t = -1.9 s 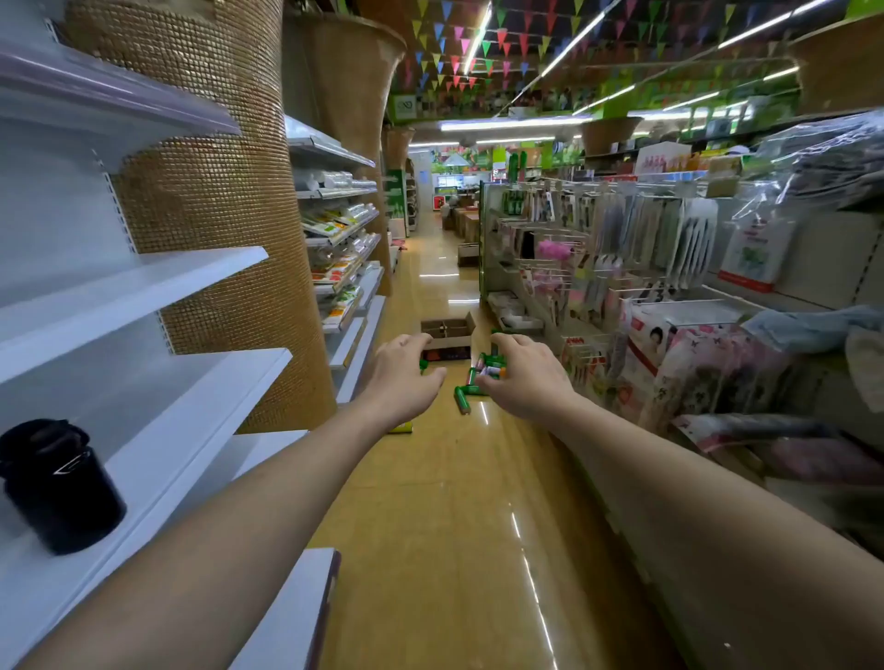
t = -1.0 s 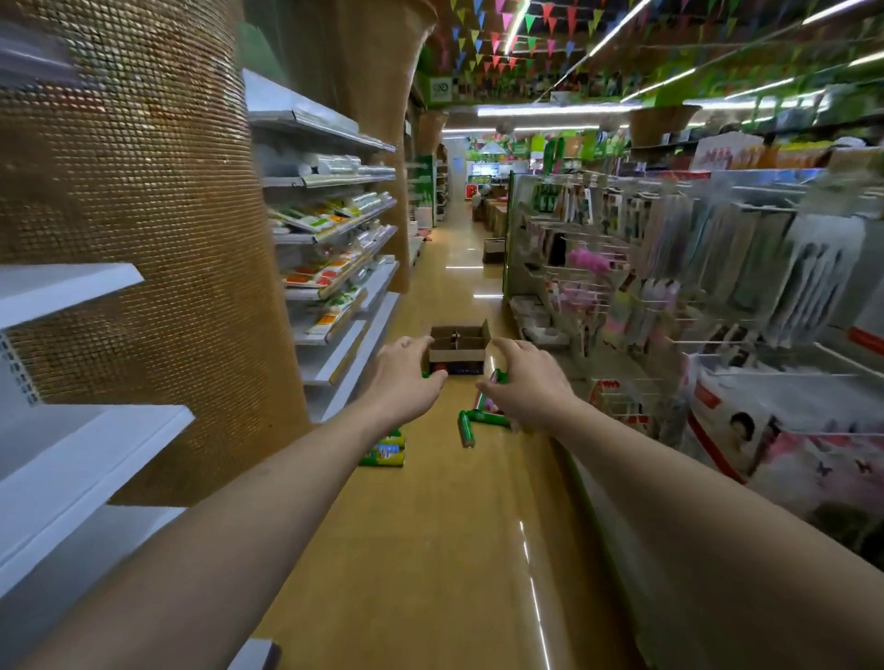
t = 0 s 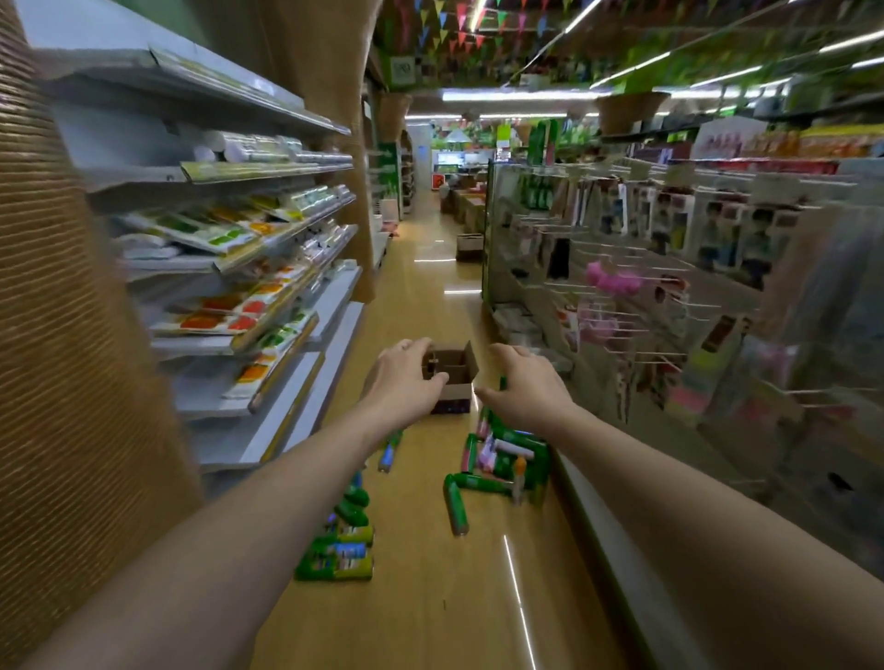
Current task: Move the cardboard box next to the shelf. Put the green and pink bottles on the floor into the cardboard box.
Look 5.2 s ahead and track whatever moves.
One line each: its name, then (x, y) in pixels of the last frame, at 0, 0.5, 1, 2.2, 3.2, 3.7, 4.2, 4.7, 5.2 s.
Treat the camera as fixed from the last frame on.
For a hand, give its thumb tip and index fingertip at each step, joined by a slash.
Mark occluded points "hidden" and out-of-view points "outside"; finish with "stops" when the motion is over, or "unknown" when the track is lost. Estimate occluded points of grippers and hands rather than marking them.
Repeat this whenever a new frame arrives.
green spray can with pink base: hidden (519, 442) (519, 442) (519, 442) (519, 442) (519, 442) (519, 442) (526, 442) (513, 424)
left hand: (445, 369)/(429, 334) (446, 291)/(432, 273) (429, 272)/(420, 259) (431, 243)/(428, 238) (498, 285)/(503, 286) (490, 355)/(493, 359) (491, 408)/(497, 410) (508, 439)/(515, 436) (501, 422)/(502, 424)
right hand: (474, 388)/(491, 342) (467, 302)/(476, 277) (437, 283)/(446, 265) (436, 250)/(444, 241) (498, 289)/(510, 291) (491, 364)/(497, 372) (495, 418)/(500, 429) (512, 441)/(512, 453) (502, 432)/(506, 442)

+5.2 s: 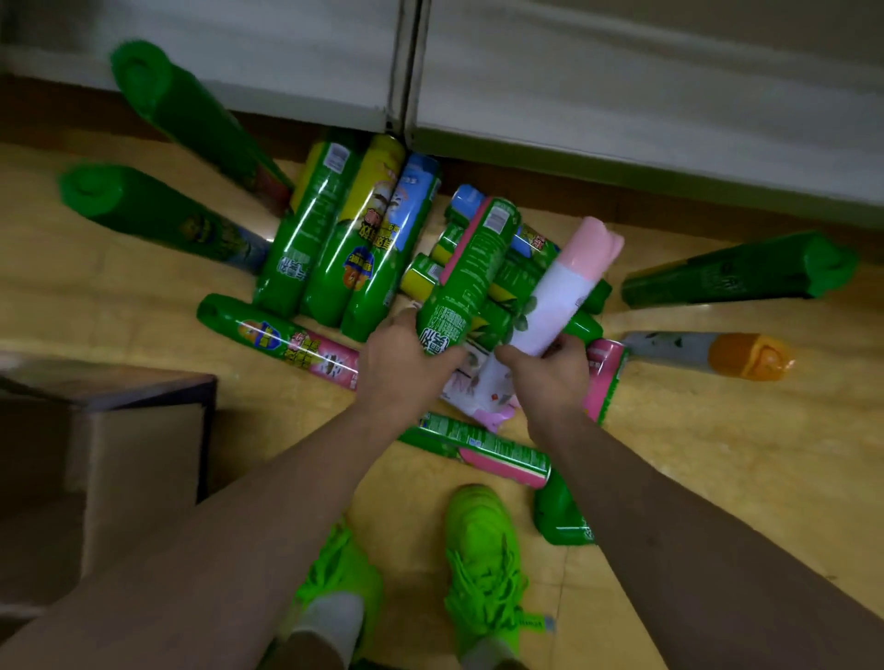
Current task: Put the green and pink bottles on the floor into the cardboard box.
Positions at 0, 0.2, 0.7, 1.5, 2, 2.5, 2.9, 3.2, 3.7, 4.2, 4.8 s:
green spray can with pink base: (463, 283) (401, 332) outside outside outside outside stops
white spray can with pink cap: (555, 300) (525, 321) (11, 386) outside outside outside outside outside outside outside outside
left hand: (469, 344)/(431, 326) (416, 400)/(383, 385) outside outside outside outside outside outside outside outside outside
right hand: (495, 348)/(531, 341) (455, 381)/(513, 343) outside/(78, 415) outside outside outside outside outside outside outside (112, 279)/(129, 199)

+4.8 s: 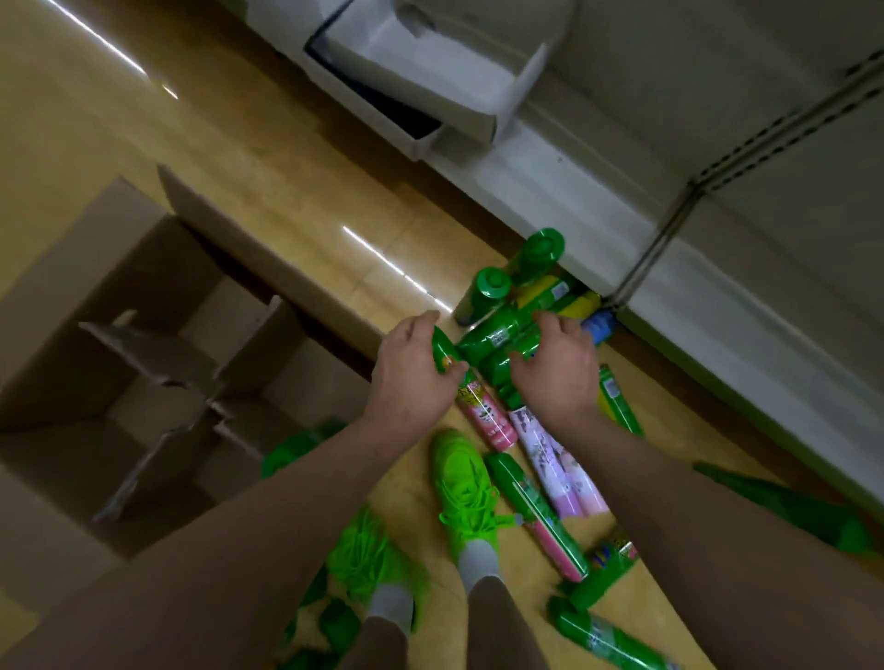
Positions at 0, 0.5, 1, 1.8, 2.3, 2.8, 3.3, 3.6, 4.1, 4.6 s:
green spray can with blue base: (481, 296) (481, 296) (483, 288) (307, 294) (176, 386) (315, 414) (321, 424) (320, 417) (314, 425) (314, 425)
green spray can with pink base: (535, 257) (535, 257) (531, 255) (416, 210) (285, 307) (343, 375) (333, 395) (338, 392) stops
left hand: (464, 365)/(432, 315) (520, 312)/(493, 241) (506, 305)/(486, 271) (354, 310)/(288, 253) (219, 404)/(145, 356) (335, 444)/(304, 392) (337, 456)/(311, 408) (340, 432)/(321, 397) (466, 388)/(451, 359) (503, 426)/(488, 399)
right hand: (519, 354)/(539, 318) (530, 285)/(558, 220) (508, 273)/(537, 247) (373, 239)/(419, 171) (235, 350)/(279, 277) (334, 410)/(325, 357) (348, 397)/(335, 370) (362, 409)/(338, 360) (504, 435)/(526, 409) (520, 496)/(541, 472)

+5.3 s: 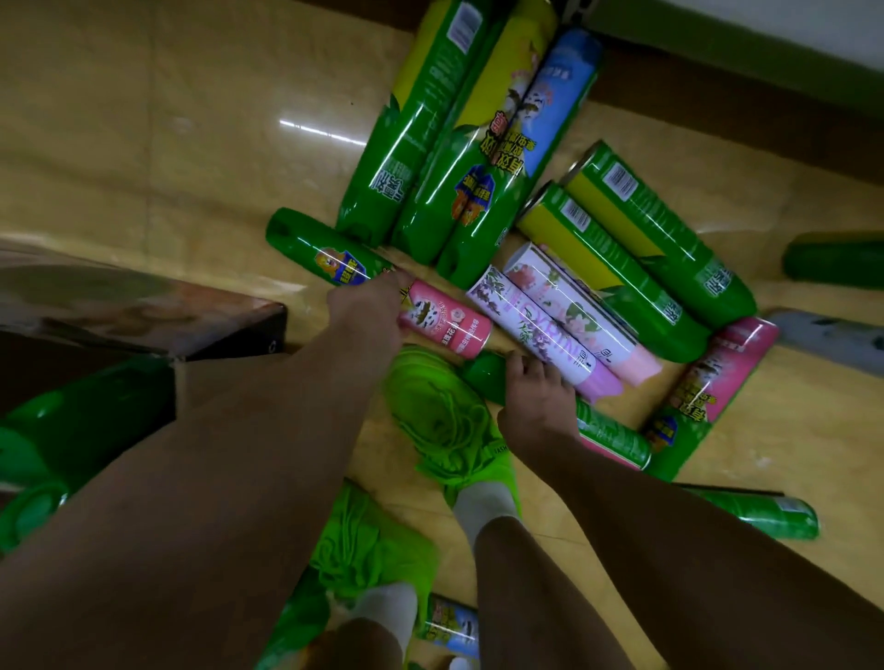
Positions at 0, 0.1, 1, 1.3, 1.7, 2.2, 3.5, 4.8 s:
green spray can with pink base: (372, 281) (372, 283) hidden hidden outside outside (7, 469) (7, 469)
green spray can with pink base: (559, 410) (557, 414) hidden hidden outside outside outside outside
white spray can with pink cap: (580, 314) (580, 314) (580, 314) (580, 314) (580, 314) (580, 314) (580, 314) (556, 312)

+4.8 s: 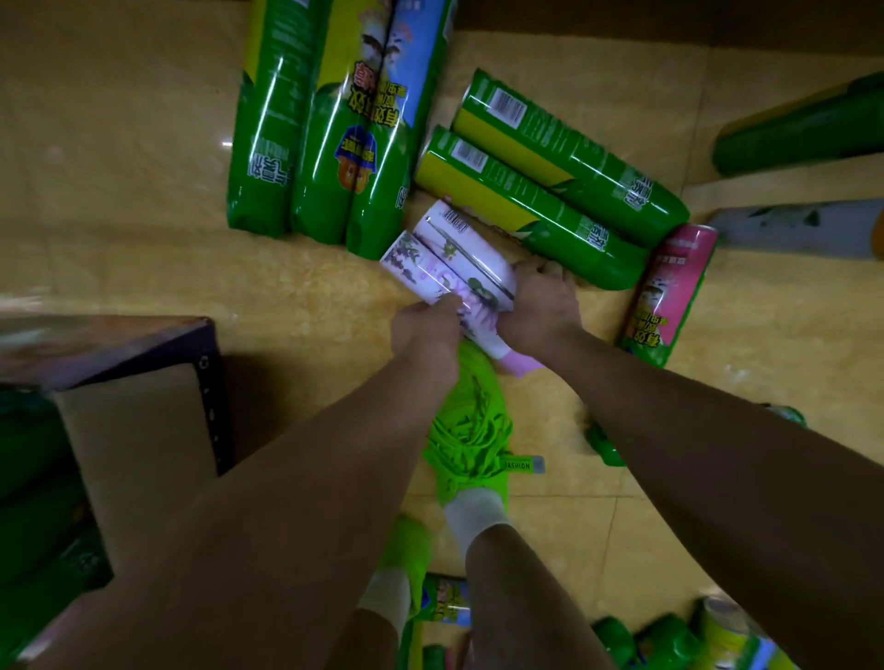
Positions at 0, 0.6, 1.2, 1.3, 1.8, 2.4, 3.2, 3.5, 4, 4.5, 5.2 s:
white spray can with purple cap: (456, 304) (462, 316) (291, 282) (105, 291) outside outside outside outside outside stops
white spray can with pink cap: (483, 265) (489, 279) (374, 213) (252, 189) hidden outside (111, 646) outside outside (93, 661) (93, 661)
left hand: (466, 297)/(459, 305) (471, 294)/(457, 297) (222, 170)/(309, 221) outside/(91, 211) unknown
right hand: (497, 314)/(522, 279) (483, 318)/(509, 295) (351, 256)/(384, 241) (221, 239)/(265, 226) unknown

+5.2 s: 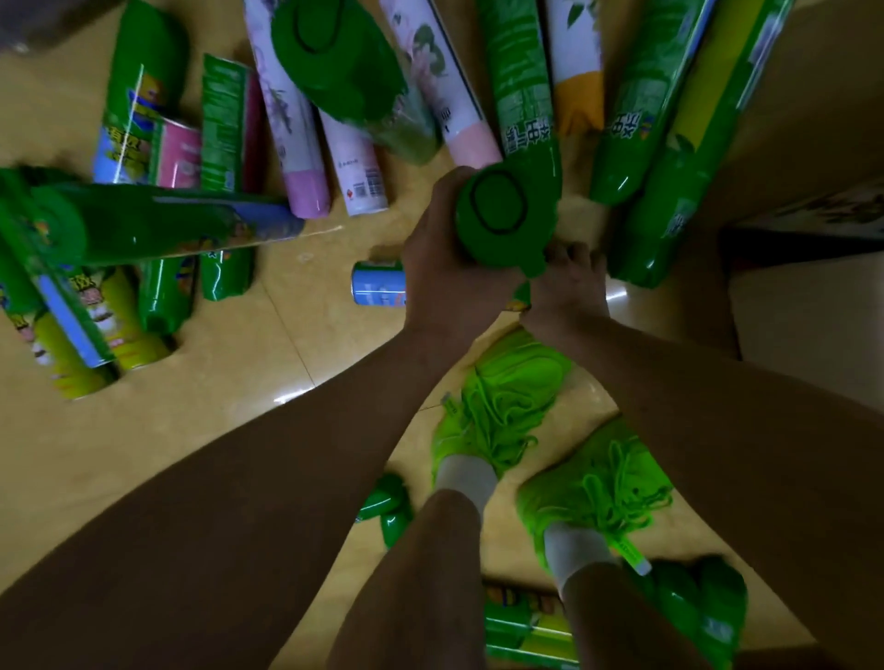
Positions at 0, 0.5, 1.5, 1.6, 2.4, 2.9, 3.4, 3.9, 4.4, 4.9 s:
green spray can: (503, 221) (613, 156) hidden hidden outside outside outside hidden hidden hidden
green spray can with blue base: (477, 285) (565, 336) hidden hidden outside outside outside hidden hidden hidden
green spray can with blue base: (649, 90) (649, 90) (649, 90) (649, 90) (649, 90) (649, 90) (649, 90) (649, 90) (681, 7) (690, 34)
green spray can with yellow base: (698, 138) (698, 138) (698, 138) (698, 138) (698, 138) (698, 138) (698, 138) (698, 138) (700, 119) (717, 138)
left hand: (520, 253)/(472, 201) (664, 242)/(563, 150) unknown
right hand: (533, 311)/(533, 260) (591, 381)/(612, 334) unknown

